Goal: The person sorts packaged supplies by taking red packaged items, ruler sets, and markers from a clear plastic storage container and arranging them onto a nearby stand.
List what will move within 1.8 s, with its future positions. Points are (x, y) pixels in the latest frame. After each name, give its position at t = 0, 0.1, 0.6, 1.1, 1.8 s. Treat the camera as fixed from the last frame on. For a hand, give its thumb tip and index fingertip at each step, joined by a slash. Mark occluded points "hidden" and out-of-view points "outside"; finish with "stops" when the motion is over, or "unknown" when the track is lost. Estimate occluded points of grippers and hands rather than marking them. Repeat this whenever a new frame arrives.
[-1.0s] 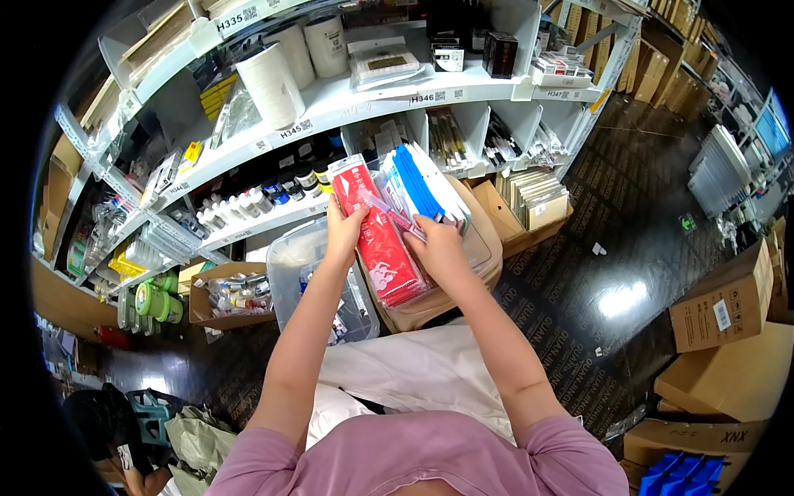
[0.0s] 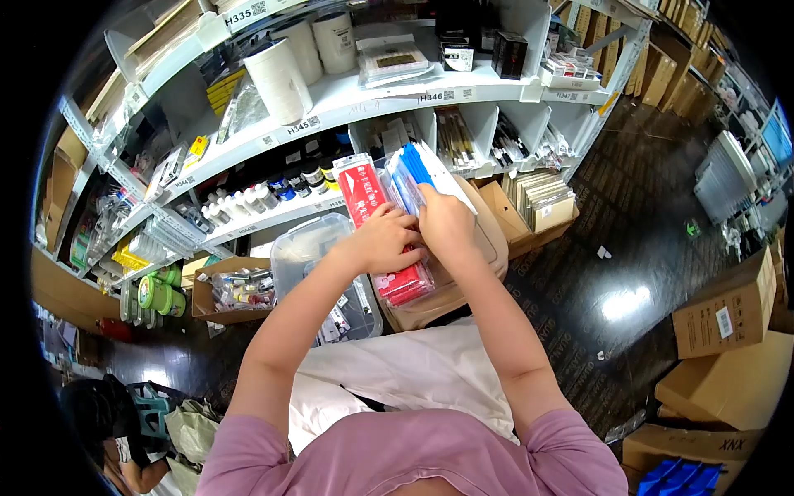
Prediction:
left hand: (421, 255)/(419, 246) (420, 254)/(420, 245) (416, 256)/(417, 239) (415, 253)/(415, 228) (407, 233)/(414, 220)
right hand: (428, 206)/(426, 192) (429, 196)/(425, 180) (425, 158)/(429, 150) (402, 190)/(405, 180) (434, 262)/(432, 253)

